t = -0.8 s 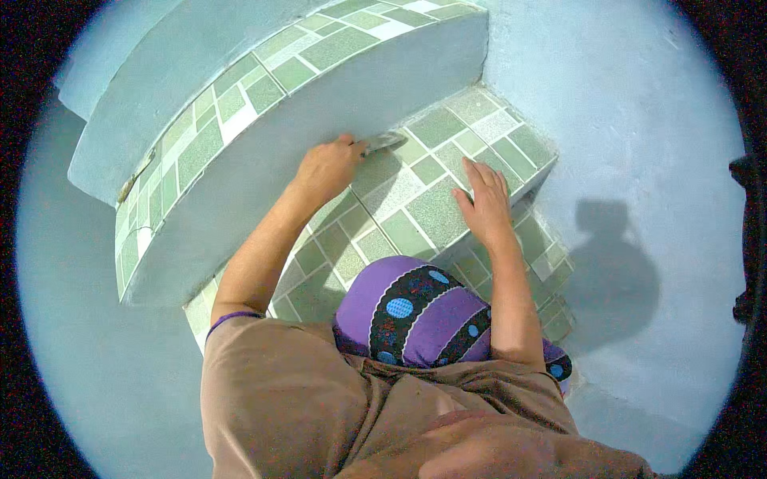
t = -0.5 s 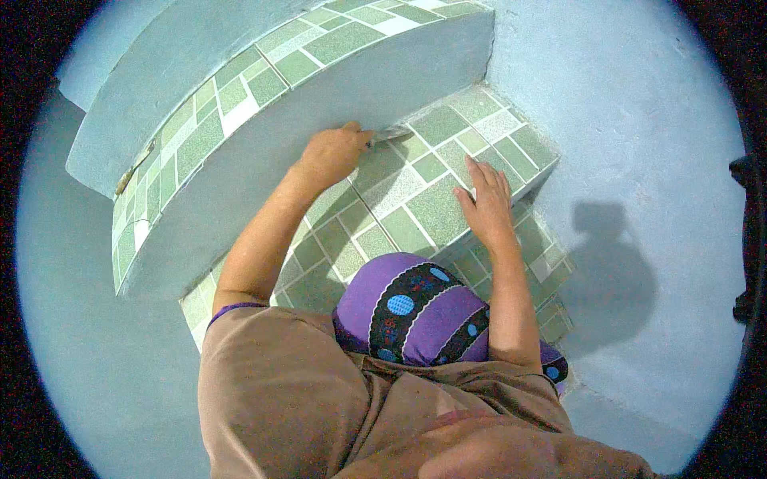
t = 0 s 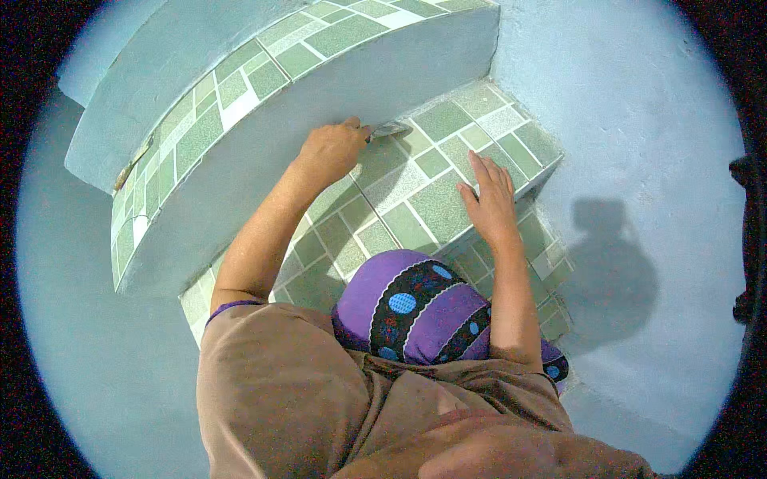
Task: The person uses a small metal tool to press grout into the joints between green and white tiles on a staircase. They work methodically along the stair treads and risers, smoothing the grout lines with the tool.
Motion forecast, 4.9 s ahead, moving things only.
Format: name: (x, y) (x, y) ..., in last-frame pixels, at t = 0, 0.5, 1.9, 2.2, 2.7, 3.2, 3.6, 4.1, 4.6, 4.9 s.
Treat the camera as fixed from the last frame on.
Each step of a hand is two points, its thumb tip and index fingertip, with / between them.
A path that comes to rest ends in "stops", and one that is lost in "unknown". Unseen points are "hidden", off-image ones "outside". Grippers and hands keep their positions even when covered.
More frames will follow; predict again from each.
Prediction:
small metal putty knife: (383, 131) (385, 131) (384, 127) (400, 121) (406, 116) (413, 113) (443, 100) (465, 93) (440, 106) (366, 180)
left hand: (352, 144)/(365, 135) (349, 146)/(369, 134) (355, 139)/(368, 129) (369, 133)/(380, 126) (376, 126)/(389, 119) (385, 120)/(393, 115) (419, 106)/(426, 101) (445, 99)/(443, 96) (416, 118)/(421, 111) (334, 203)/(344, 181)

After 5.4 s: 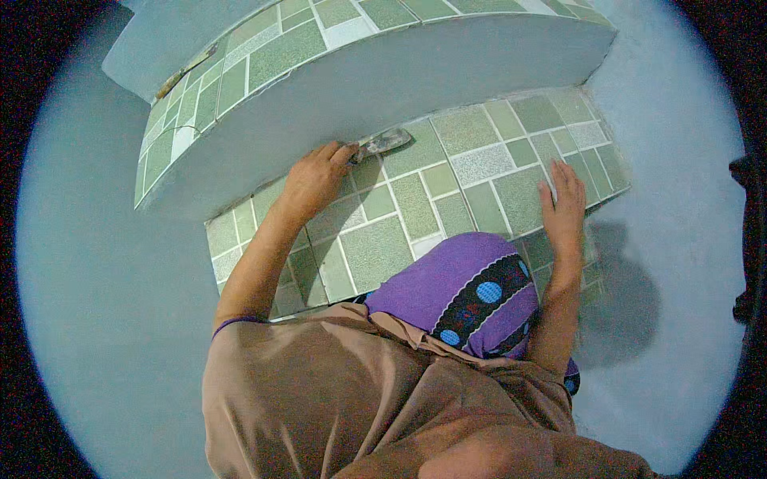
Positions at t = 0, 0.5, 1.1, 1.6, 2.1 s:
small metal putty knife: (381, 144) (401, 133) (542, 144) (539, 156) (537, 155)
left hand: (346, 166)/(351, 149) (368, 150)/(374, 134) (515, 180)/(524, 147) (515, 190)/(529, 155) (518, 178)/(526, 149)
right hand: (543, 185)/(553, 160) (540, 186)/(553, 159) (533, 175)/(531, 165) (528, 178)/(532, 166) (544, 187)/(547, 172)

